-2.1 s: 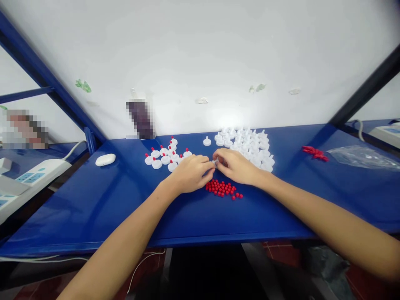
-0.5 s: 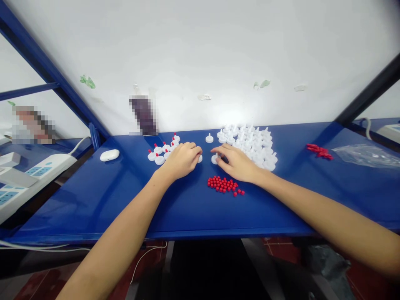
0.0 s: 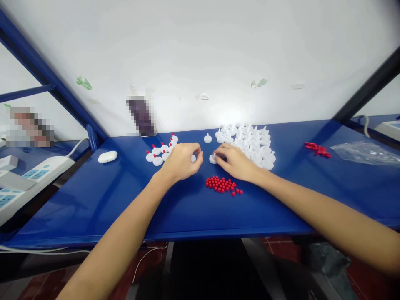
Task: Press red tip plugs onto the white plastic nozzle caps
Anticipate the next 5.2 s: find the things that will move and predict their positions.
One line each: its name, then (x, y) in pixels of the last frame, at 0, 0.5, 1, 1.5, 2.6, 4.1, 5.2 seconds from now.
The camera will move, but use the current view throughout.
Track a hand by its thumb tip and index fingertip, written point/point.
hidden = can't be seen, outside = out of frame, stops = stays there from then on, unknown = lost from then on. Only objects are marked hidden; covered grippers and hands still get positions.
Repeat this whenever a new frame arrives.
white plastic nozzle cap: (212, 158) (213, 159) (214, 159) (214, 160) (215, 155) (211, 148) (211, 149)
small red tip plug: hidden hidden (208, 176) (205, 165) (210, 156) (212, 157) (207, 159)
left hand: (201, 154)/(199, 157) (206, 173)/(209, 175) (205, 178)/(208, 182) (203, 168)/(205, 170) (210, 160)/(210, 158) (210, 160)/(213, 140) (213, 162)/(215, 158)
right hand: (216, 157)/(212, 158) (216, 156)/(216, 158) (216, 157)/(216, 159) (216, 157)/(217, 159) (216, 159)/(213, 156) (216, 167)/(207, 144) (215, 164)/(210, 151)

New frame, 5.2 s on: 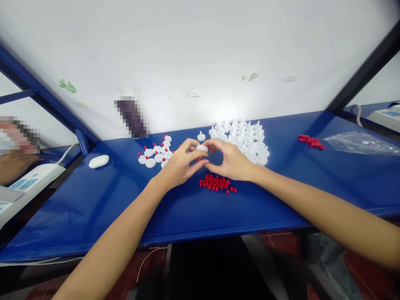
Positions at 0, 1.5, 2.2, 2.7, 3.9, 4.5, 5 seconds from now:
white plastic nozzle cap: (202, 149) (201, 158) (204, 155) (203, 158) (206, 156) stops
small red tip plug: (199, 159) (203, 168) (203, 166) hidden (209, 169) (210, 168) hidden
left hand: (205, 162)/(208, 158) (212, 171)/(193, 164) (211, 167)/(200, 161) (207, 160)/(198, 163) (218, 181)/(205, 160) (217, 182)/(205, 160) (213, 177)/(206, 157)
right hand: (207, 163)/(201, 151) (202, 178)/(201, 160) (203, 172)/(206, 160) (199, 178)/(204, 163) (203, 173)/(206, 162) (205, 174)/(202, 160) (206, 170)/(205, 160)

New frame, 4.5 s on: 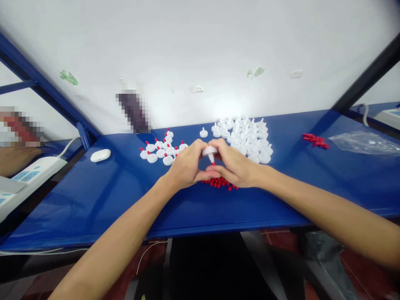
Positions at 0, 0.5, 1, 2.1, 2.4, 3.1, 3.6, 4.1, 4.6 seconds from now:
white plastic nozzle cap: (209, 152) (209, 151) (208, 150) (199, 153) (198, 152) (199, 150) (199, 154) (198, 149) (203, 153)
small red tip plug: (213, 164) hidden hidden (209, 150) (209, 151) hidden hidden hidden hidden
left hand: (220, 177)/(208, 156) (216, 173)/(209, 153) (210, 157)/(215, 142) (204, 155)/(202, 154) (207, 149)/(204, 156) (208, 147)/(203, 151) (208, 151)/(203, 154) (206, 145)/(203, 150) (202, 140)/(203, 156)
right hand: (208, 169)/(205, 156) (209, 166)/(208, 156) (211, 155)/(208, 153) (211, 154)/(209, 154) (212, 151)/(211, 154) (208, 152)/(216, 162) (206, 154)/(216, 164) (208, 152)/(212, 159) (209, 155)/(212, 163)

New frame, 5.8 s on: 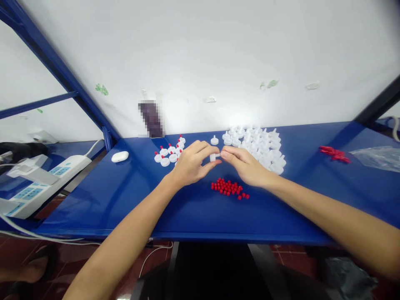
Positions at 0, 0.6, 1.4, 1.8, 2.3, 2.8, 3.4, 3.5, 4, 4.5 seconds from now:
white plastic nozzle cap: (214, 141) (214, 141) (212, 140) (208, 154) (205, 153) (211, 158) stops
left hand: (220, 161)/(218, 155) (215, 163)/(213, 162) (209, 156)/(211, 157) (214, 156)/(211, 140) (210, 153)/(210, 150) (216, 158)/(215, 155) stops
right hand: (220, 153)/(229, 164) (233, 151)/(229, 145) (216, 140)/(213, 141) (216, 149)/(208, 150) (215, 182)/(213, 178) (213, 189)/(214, 186) (213, 192)/(214, 185) (216, 190)/(217, 185) (223, 192)/(220, 189) (223, 192)/(222, 193)

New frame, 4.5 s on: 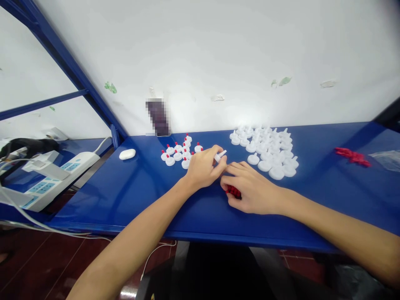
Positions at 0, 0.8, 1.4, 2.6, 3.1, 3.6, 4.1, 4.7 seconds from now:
white plastic nozzle cap: (219, 157) (223, 164) (221, 161) (220, 161) (220, 161) (220, 162) (219, 163) (217, 166)
small red tip plug: hidden (238, 155) (232, 156) (233, 155) (233, 156) (233, 158) (233, 158) (229, 165)
left hand: (225, 157)/(223, 155) (229, 165)/(228, 166) (227, 162)/(226, 162) (228, 161)/(225, 162) (227, 160)/(225, 161) (227, 162)/(224, 163) (226, 162)/(223, 164) (227, 161)/(222, 168)
right hand: (231, 193)/(230, 194) (237, 158)/(240, 157) (232, 161)/(232, 159) (235, 158)/(235, 156) (233, 160)/(235, 156) (233, 161)/(233, 158) (234, 160)/(234, 159) (229, 169)/(230, 169)

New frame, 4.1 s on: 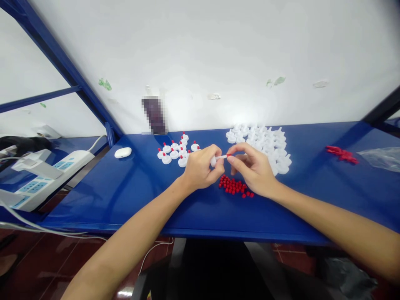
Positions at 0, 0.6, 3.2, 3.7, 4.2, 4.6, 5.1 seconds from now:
small red tip plug: (228, 156) (224, 163) (228, 159) (226, 164) (223, 167) (226, 161) (223, 168)
right hand: (229, 158)/(229, 157) (224, 167)/(225, 166) (227, 163)/(227, 166) (226, 166)/(226, 170) (224, 169)/(224, 172) (228, 165)/(223, 166) (224, 167)/(225, 173)

